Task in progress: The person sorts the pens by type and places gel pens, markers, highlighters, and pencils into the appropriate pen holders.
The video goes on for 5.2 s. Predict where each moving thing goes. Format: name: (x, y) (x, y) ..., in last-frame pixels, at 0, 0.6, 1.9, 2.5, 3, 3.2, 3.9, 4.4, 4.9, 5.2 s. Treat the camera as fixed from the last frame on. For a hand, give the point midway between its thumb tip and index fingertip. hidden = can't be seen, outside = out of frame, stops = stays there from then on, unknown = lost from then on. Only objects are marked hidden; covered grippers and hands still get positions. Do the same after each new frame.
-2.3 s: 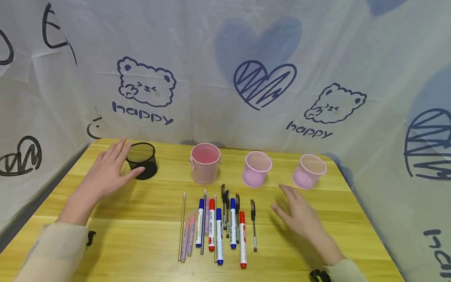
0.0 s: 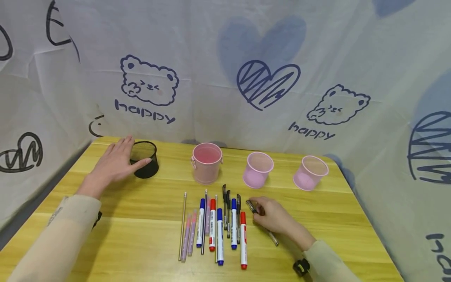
black gel pen: (262, 222) (258, 211) (208, 149) (177, 137) (162, 138) (155, 142) (150, 156) stops
right hand: (249, 204) (248, 195) (208, 145) (181, 131) (166, 134) (160, 137) (155, 147) (154, 149) (158, 146) (163, 145)

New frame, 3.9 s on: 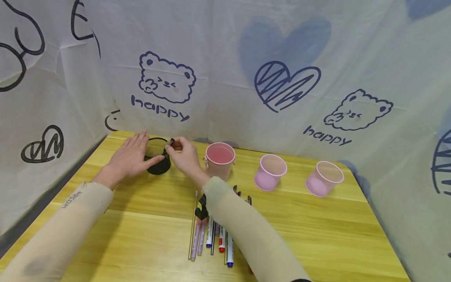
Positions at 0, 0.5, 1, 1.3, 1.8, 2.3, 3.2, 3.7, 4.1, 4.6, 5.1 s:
right hand: (169, 145) (168, 147) (172, 144) (178, 143) (195, 144) (220, 154) (244, 184) (245, 193) (244, 196) (244, 199) (242, 199)

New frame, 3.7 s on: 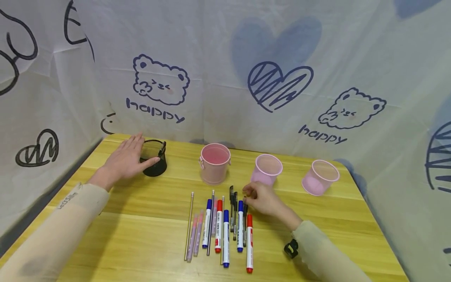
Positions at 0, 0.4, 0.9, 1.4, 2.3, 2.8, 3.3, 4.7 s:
black gel pen: (245, 220) (245, 220) (245, 220) (245, 220) (247, 217) (245, 207) (238, 194) (195, 148)
red-capped white marker: (249, 244) (249, 244) (249, 244) (249, 244) (260, 245) (255, 251) stops
right hand: (241, 193) (240, 196) (240, 199) (238, 199) (240, 194) (243, 183) (239, 171) (204, 137)

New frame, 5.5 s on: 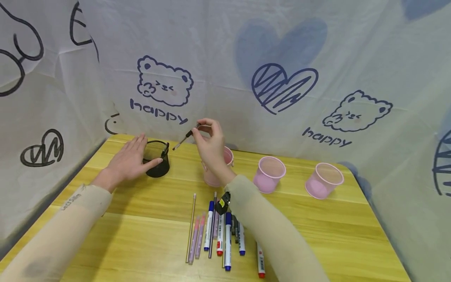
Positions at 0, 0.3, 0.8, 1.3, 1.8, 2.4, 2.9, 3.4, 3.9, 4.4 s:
black gel pen: (186, 137) (180, 135) (172, 143) (164, 152) stops
right hand: (195, 126) (190, 126) (182, 131) (174, 140) (170, 149) (172, 148) (187, 148) (211, 153) (230, 165) (236, 180)

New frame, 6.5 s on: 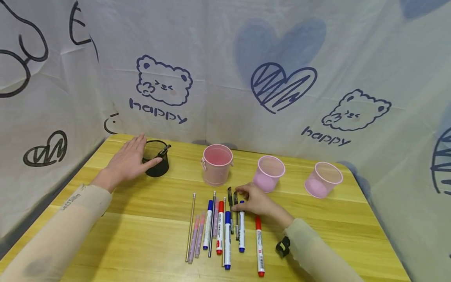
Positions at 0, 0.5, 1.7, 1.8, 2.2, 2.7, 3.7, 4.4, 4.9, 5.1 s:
black gel pen: (237, 215) (238, 214) (237, 204) (237, 202) (231, 195) (219, 185) (196, 160) (185, 146) (176, 144) (173, 145)
right hand: (231, 196) (232, 195) (234, 182) (234, 180) (231, 174) (223, 165) (205, 147) (197, 138) (190, 136) (187, 136)

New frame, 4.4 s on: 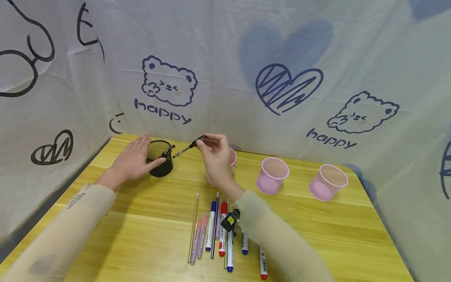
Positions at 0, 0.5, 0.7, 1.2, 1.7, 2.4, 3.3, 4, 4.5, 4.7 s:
black gel pen: (189, 147) (181, 145) (177, 145) (170, 150) (165, 150) stops
right hand: (202, 139) (195, 136) (192, 137) (183, 141) (176, 149) (180, 150) (214, 163) (234, 190) (233, 196) (232, 196)

